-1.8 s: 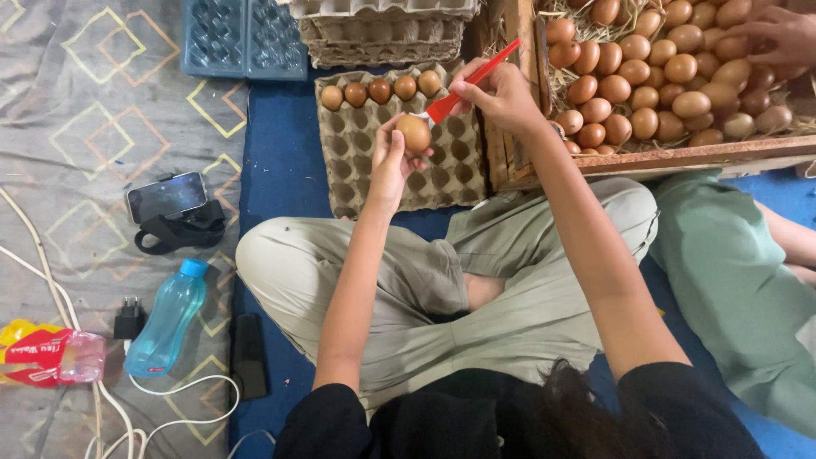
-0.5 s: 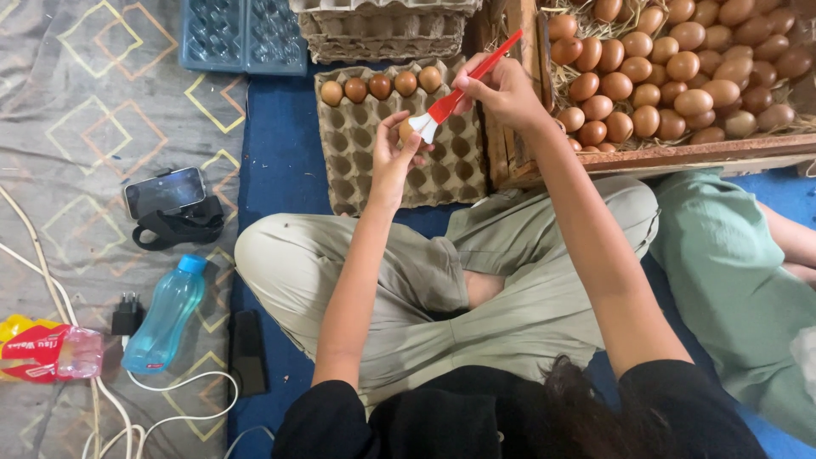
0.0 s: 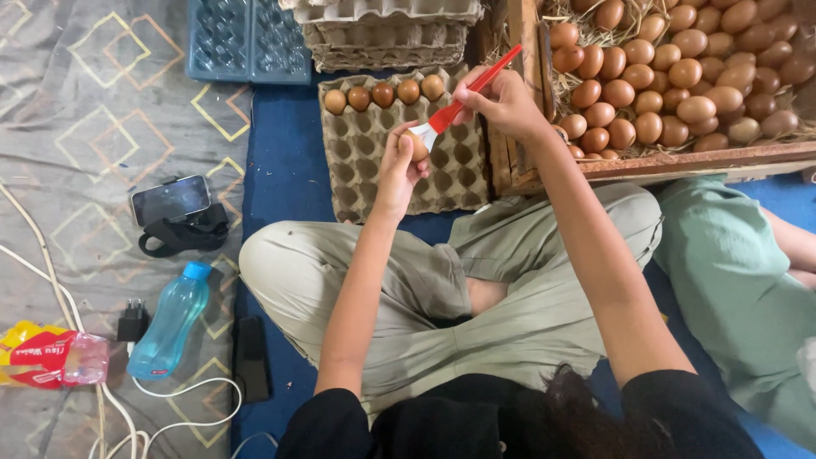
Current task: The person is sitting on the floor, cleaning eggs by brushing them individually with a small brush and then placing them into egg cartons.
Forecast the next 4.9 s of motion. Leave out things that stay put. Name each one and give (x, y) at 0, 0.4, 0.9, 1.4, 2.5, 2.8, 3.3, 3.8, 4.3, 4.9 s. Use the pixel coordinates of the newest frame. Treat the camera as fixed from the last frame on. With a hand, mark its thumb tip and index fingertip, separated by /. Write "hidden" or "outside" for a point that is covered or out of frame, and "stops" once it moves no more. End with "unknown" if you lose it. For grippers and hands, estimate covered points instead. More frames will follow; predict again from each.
red brush with white bristles: (467, 94) (466, 95) (470, 92) (470, 91) (472, 89) (475, 86) (473, 90) (527, 35) (519, 31) (515, 34)
light brown egg: (413, 144) (416, 147) (414, 142) (414, 140) (414, 140) (415, 136) (414, 143) (415, 141) (442, 81) (455, 84)
left hand: (409, 137)/(417, 123) (415, 139)/(416, 116) (404, 141)/(410, 125) (400, 135)/(410, 118) (426, 146)/(415, 119) (419, 143)/(413, 118) (402, 137)/(417, 127) (416, 135)/(417, 118) (458, 94)/(445, 67) (415, 109)/(417, 76)
right hand: (460, 97)/(459, 96) (458, 98)/(458, 99) (462, 95)/(461, 95) (463, 93)/(464, 92) (463, 93)/(463, 92) (465, 92)/(464, 91) (462, 95)/(463, 94) (523, 33)/(514, 22) (516, 27)/(505, 16) (514, 34)/(501, 26)

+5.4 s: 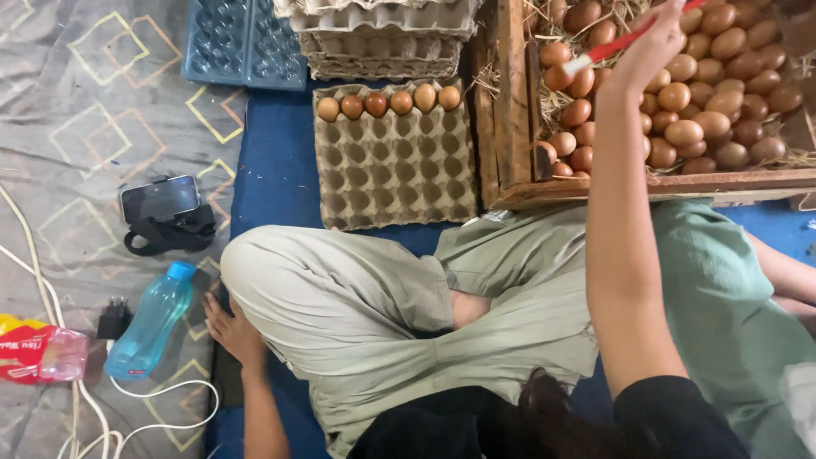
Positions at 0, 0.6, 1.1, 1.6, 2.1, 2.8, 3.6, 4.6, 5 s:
red brush with white bristles: (627, 41) (579, 77) (568, 85) (565, 89) (610, 21) (458, 219) (432, 195) (484, 208) (482, 206)
brown egg: (576, 112) (576, 112) (567, 103) (565, 108) (531, 144) (395, 287) (395, 230) (408, 209) (403, 207)
flat black rectangular case: (228, 363) (229, 339) (229, 332) (230, 322) (230, 309) stops
left hand: (254, 304)/(228, 289) (246, 342)/(205, 347) (256, 291)/(235, 286) (270, 272)/(236, 263) (322, 273)/(313, 254) (442, 268)/(426, 222) (431, 235)/(413, 193) (439, 216)/(419, 175) (409, 205)/(407, 176)
right hand: (681, 2)/(643, 27) (580, 102)/(579, 98) (564, 111)/(575, 109) (572, 108)/(575, 108) (599, 49)/(619, 27) (452, 264)/(431, 214) (410, 204)/(405, 196) (508, 196)/(483, 208) (509, 193)/(482, 206)

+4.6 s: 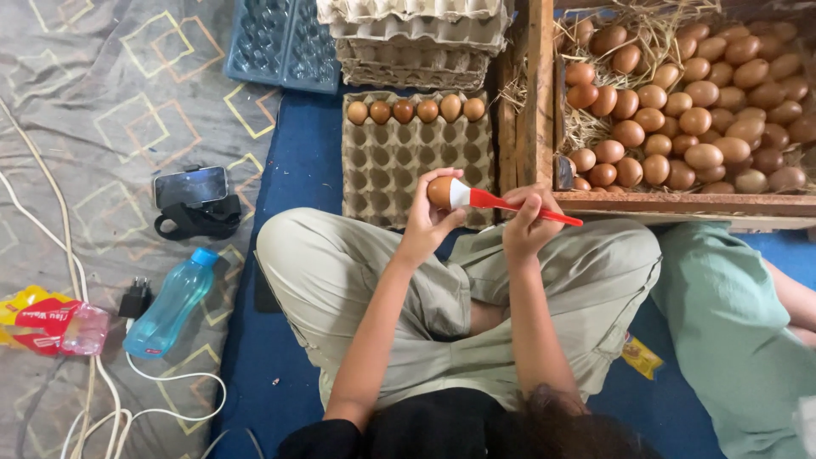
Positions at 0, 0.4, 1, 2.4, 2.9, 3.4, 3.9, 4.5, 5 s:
red brush with white bristles: (513, 205) (510, 204) (502, 216) (504, 206) (504, 207) (503, 206) (504, 206) (532, 157) (528, 134)
brown egg: (444, 193) (440, 192) (440, 197) (437, 198) (438, 199) (436, 198) (438, 201) (454, 148) (452, 152)
left hand: (467, 210)/(451, 169) (439, 197)/(439, 170) (436, 203)/(436, 176) (444, 208)/(443, 179) (433, 199)/(449, 178) (427, 198)/(435, 184) (429, 194)/(444, 183) (451, 148)/(467, 122) (433, 152)/(454, 124)
right hand: (538, 194)/(511, 206) (538, 192)/(510, 205) (522, 206)/(496, 215) (525, 192)/(498, 203) (527, 190)/(498, 201) (525, 189)/(496, 200) (525, 189)/(496, 200) (552, 132)/(521, 147) (546, 103)/(518, 127)

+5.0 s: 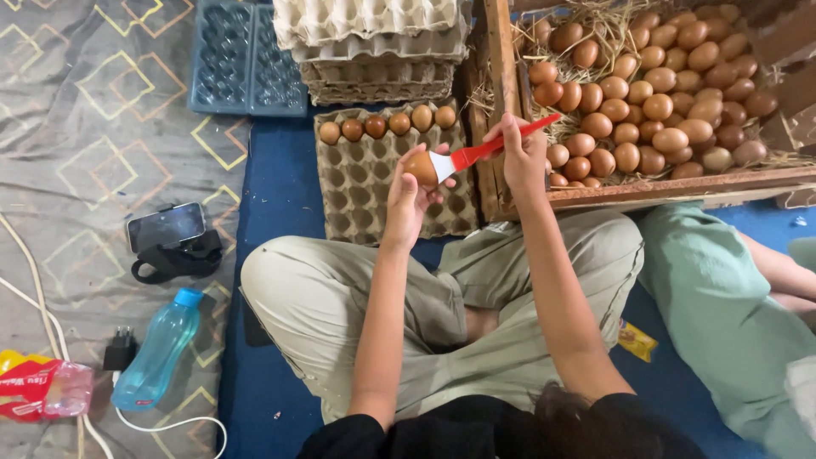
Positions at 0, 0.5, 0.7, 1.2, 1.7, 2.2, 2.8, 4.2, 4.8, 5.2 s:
left hand: (405, 172)/(423, 140) (414, 173)/(419, 146) (416, 171)/(423, 145) (422, 171)/(427, 150) (425, 171)/(433, 151) (433, 176)/(424, 148) (429, 175)/(418, 145) (427, 171)/(427, 150) (431, 179)/(425, 151) (427, 173)/(435, 156)
right hand: (509, 111)/(486, 136) (504, 114)/(482, 138) (498, 117)/(479, 141) (500, 117)/(478, 140) (500, 117)/(479, 140) (498, 116)/(477, 139) (493, 124)/(481, 143) (503, 118)/(485, 142) (491, 116)/(478, 143) (490, 112)/(478, 139)

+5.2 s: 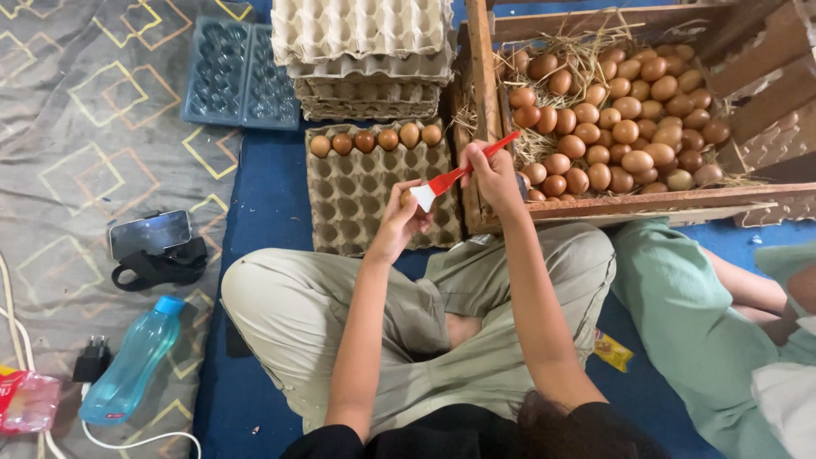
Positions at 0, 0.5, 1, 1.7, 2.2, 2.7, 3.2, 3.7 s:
left hand: (413, 196)/(420, 182) (404, 192)/(415, 178) (401, 188)/(420, 171) (399, 185)/(415, 169) (394, 188)/(411, 167) (399, 188)/(414, 171) (411, 188)/(418, 171) (408, 188)/(413, 171)

